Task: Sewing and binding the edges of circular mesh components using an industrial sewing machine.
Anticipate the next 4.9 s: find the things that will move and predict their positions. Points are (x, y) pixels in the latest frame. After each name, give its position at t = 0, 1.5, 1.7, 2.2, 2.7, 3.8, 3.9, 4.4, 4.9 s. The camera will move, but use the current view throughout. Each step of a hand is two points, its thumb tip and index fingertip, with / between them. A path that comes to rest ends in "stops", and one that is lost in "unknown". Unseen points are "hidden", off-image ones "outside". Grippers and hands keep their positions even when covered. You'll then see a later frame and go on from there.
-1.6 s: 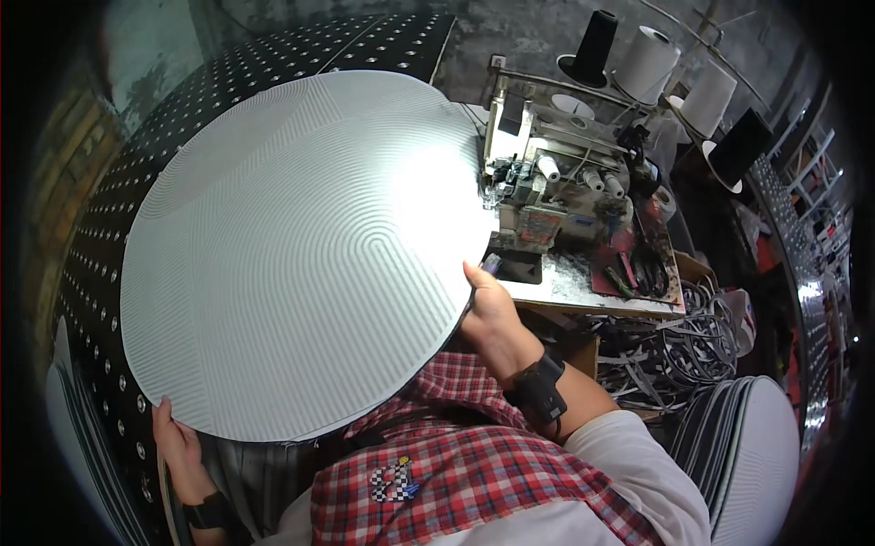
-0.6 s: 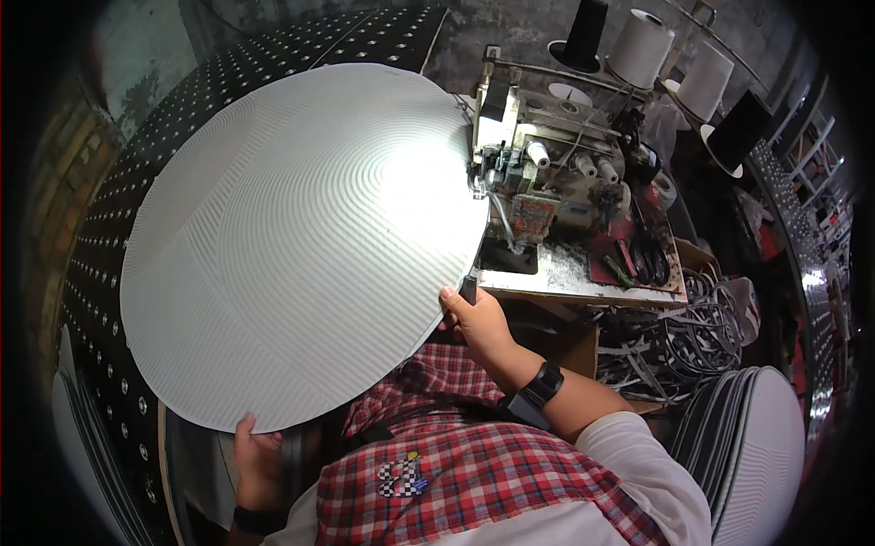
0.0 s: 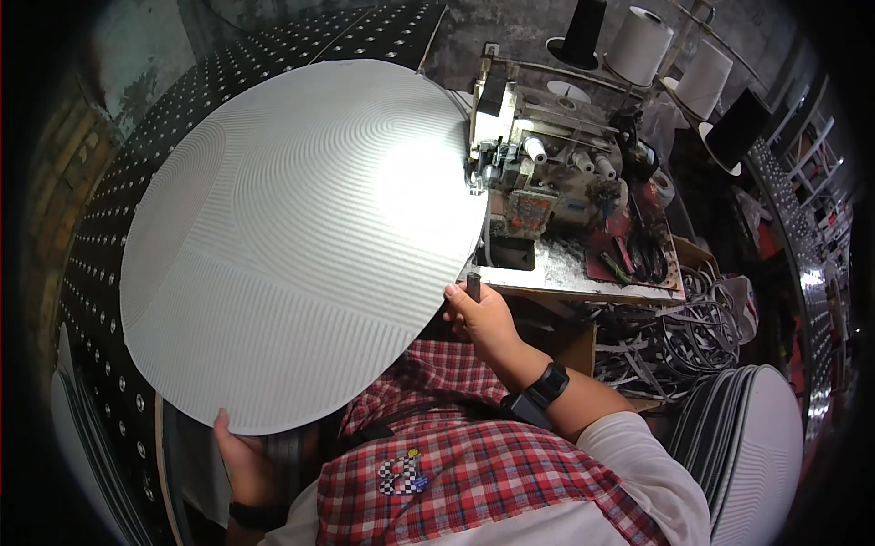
small dark lighter: (473, 287) (469, 292) (463, 295) (457, 286) (503, 248) (534, 290) (568, 293) (649, 307) (707, 300)
long grey edge trim strip: (487, 238) (487, 238) (487, 238) (487, 238) (496, 223) (511, 241) (529, 243) (578, 258) (609, 246)
left hand: (230, 413)/(238, 393) (229, 403)/(236, 383) (239, 404)/(241, 380) (237, 401)/(242, 381) (238, 410)/(245, 392) (238, 406)/(246, 389) (256, 407)/(262, 391) (247, 407)/(251, 386) (240, 406)/(251, 387)
right hand: (449, 287)/(450, 300) (446, 294)/(447, 308) (441, 297)/(442, 310) (440, 292)/(436, 302) (490, 246)/(500, 249) (525, 291)/(525, 284) (559, 294)/(556, 281) (650, 316)/(641, 297) (707, 311)/(704, 297)

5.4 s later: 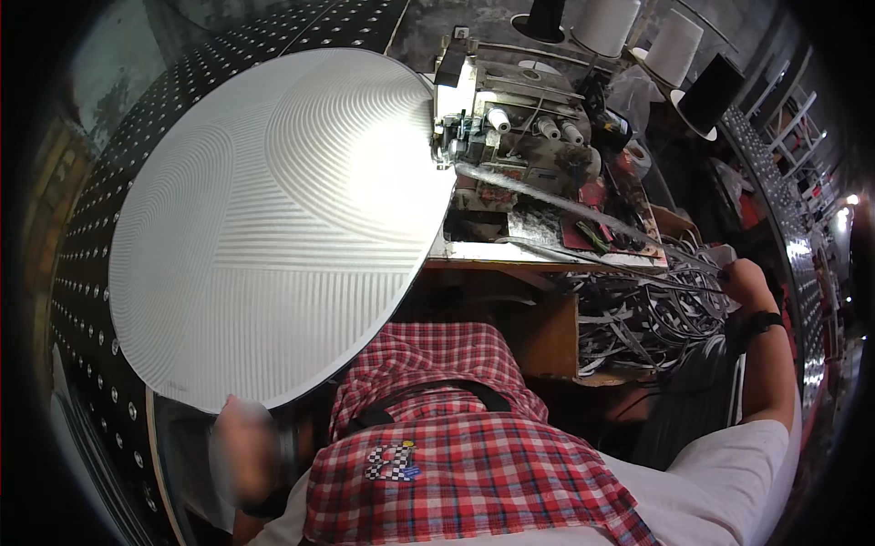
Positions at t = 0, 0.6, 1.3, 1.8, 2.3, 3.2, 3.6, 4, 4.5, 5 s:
round grey ribbed mat: (280, 225) (279, 234) (283, 228) (278, 223) (277, 220) (279, 216) (274, 213) (275, 207) (270, 170) (254, 156)
small dark lighter: (723, 274) hidden hidden (532, 266) hidden hidden hidden (456, 227) (405, 181) (421, 180)
long grey edge trim strip: (608, 221) (634, 229) (560, 285) (491, 275) (576, 234) (612, 236) hidden hidden hidden hidden
left hand: (232, 400)/(236, 380) (267, 411)/(267, 391) (240, 405)/(241, 380) (211, 392)/(221, 373) (247, 379)/(249, 361) (362, 308)/(370, 307) (377, 277)/(380, 275) (382, 262)/(381, 253) (348, 219)/(359, 224) (376, 178)/(373, 171)
right hand: (724, 280)/(727, 277) (777, 295)/(778, 295) (708, 265)/(712, 264) (550, 270)/(543, 258) (673, 283)/(671, 279) (755, 316)/(758, 314) (738, 282)/(745, 270) (440, 240)/(450, 256) (385, 187)/(389, 206) (415, 173)/(412, 185)

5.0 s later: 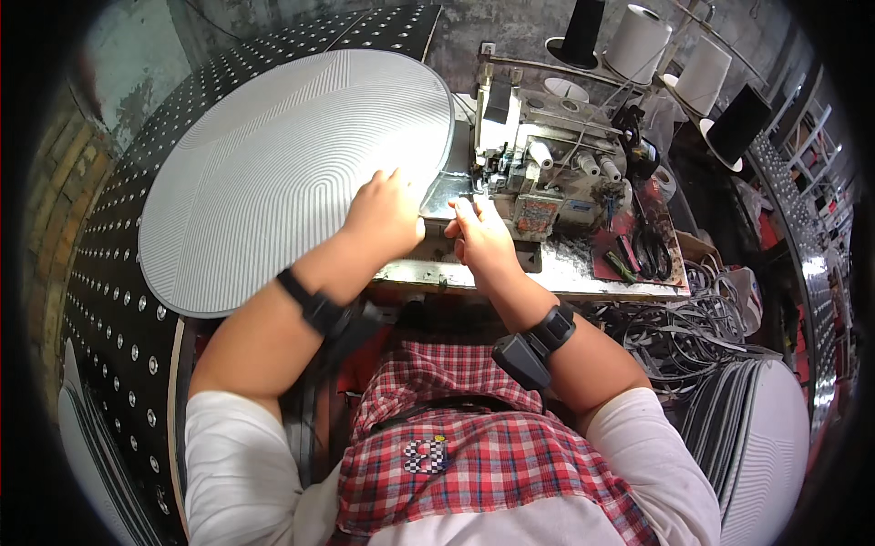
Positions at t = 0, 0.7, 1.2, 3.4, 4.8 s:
round grey ribbed mat: (294, 177) (304, 173) (294, 170) (764, 484) hidden
small dark lighter: (462, 212) (450, 183) (439, 169) hidden (490, 255)
left hand: (418, 208)/(414, 199) (432, 173)/(428, 169) (420, 160)/(427, 159) (199, 195)/(195, 176) (181, 417)/(197, 432)
right hand: (457, 205)/(453, 215) (460, 168)/(443, 183) (449, 152)/(436, 175) unknown

